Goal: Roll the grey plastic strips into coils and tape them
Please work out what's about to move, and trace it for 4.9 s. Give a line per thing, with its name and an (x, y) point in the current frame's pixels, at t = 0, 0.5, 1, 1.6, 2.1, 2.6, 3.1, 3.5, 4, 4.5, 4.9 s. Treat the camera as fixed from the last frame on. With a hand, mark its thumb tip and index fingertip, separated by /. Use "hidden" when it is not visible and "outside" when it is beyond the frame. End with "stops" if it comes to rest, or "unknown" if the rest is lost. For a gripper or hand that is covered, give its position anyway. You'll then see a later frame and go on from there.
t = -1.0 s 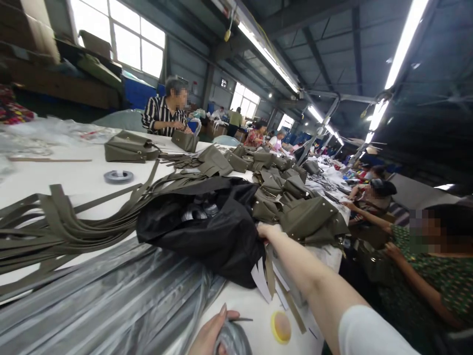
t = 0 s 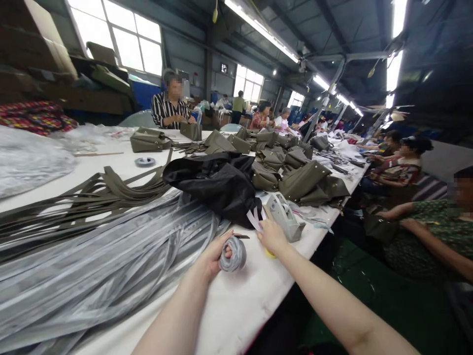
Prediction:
grey plastic-wrapped strap coil: (233, 254) (233, 256) (218, 260) (224, 288) (231, 292) (229, 292) (228, 292) (228, 292) (230, 295) (226, 286) (241, 306)
white paper strip: (258, 219) (269, 227) (247, 269) (250, 275) (254, 279) (257, 296) (254, 298) (280, 316) stops
white and tan paper strip: (264, 216) (269, 224) (244, 265) (244, 264) (244, 261) (246, 277) (243, 276) (245, 262) (256, 244) (232, 299) (243, 306)
left hand: (234, 230)/(238, 240) (235, 228)/(238, 238) (209, 232)/(208, 258) (216, 259)/(220, 260) (226, 267)/(228, 265) (225, 265)/(227, 263) (223, 263)/(225, 262) (224, 264)/(225, 263) (226, 267)/(227, 266) (222, 273)/(221, 262) (241, 303)/(240, 285)
right hand: (258, 232)/(259, 227) (270, 238)/(267, 240) (256, 281)/(255, 280) (258, 281)/(256, 282) (257, 269)/(257, 271) (252, 284)/(251, 281) (252, 284)/(253, 285) (257, 267)/(257, 269) (263, 248)/(259, 257) (235, 306)/(231, 315) (242, 306)/(248, 317)

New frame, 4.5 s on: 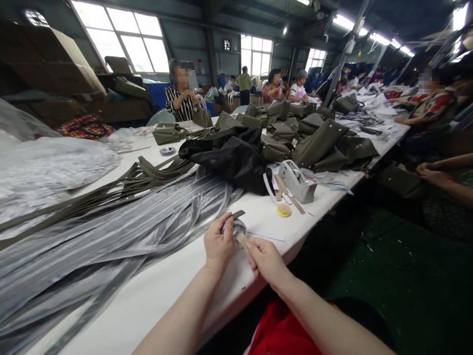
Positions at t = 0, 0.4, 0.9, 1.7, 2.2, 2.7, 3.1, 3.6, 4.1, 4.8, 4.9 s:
grey plastic-wrapped strap coil: (236, 230) (246, 240) (256, 237) (265, 266) (269, 266) (270, 267) (265, 265) (268, 255) (261, 233) stops
white and tan paper strip: (243, 241) (252, 245) (259, 239) (262, 243) (271, 245) (269, 252) (267, 254) (266, 251) (257, 237) stops
piece of clear tape: hidden hidden hidden hidden hidden hidden hidden hidden hidden (316, 203) (318, 212)
left hand: (231, 219)/(231, 214) (246, 238)/(245, 226) (252, 229)/(252, 225) (267, 244)/(271, 247) (273, 258)/(266, 228) (276, 259)/(278, 255) (267, 244)/(272, 252) (269, 243)/(271, 241) (259, 231)/(260, 228) stops
right hand: (243, 241)/(242, 250) (249, 242)/(254, 249) (254, 239)/(261, 249) (264, 239)/(264, 241) (269, 247)/(271, 246) (276, 248)/(272, 253) (278, 261)/(264, 249) (286, 231)/(281, 225) (305, 178)/(305, 180) (317, 201)/(321, 206) (316, 206)/(320, 212)

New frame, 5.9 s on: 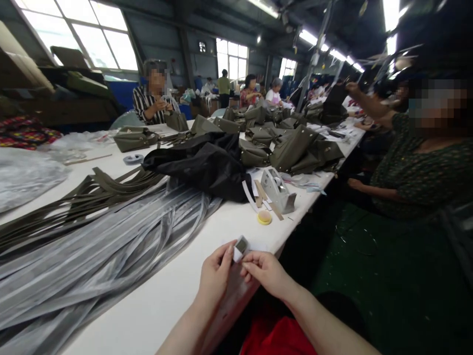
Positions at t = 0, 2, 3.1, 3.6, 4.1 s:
grey plastic-wrapped strap coil: (239, 250) (230, 253) (163, 156) (191, 157) hidden
black fabric bag: (203, 164) (203, 164) (203, 164) (218, 164) (221, 156)
white and tan paper strip: (237, 254) hidden (158, 160) hidden hidden
piece of clear tape: (239, 256) hidden (158, 160) hidden hidden
left hand: (235, 247)/(239, 242) (224, 236)/(231, 239) (170, 154)/(154, 144) (228, 156)/(223, 158) (248, 156)/(237, 149)
right hand: (241, 264)/(241, 268) (279, 165)/(279, 164) (302, 227)/(298, 222) unknown

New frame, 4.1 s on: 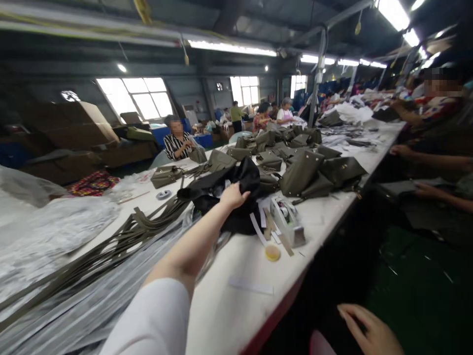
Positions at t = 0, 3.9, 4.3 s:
long grey plastic-wrapped strap: hidden (276, 284) (272, 257)
left hand: (249, 193)/(240, 186) (267, 257)/(278, 267) (291, 278)/(311, 281)
right hand: (346, 319)/(339, 315) (291, 313)/(287, 329) (295, 297)/(285, 299)

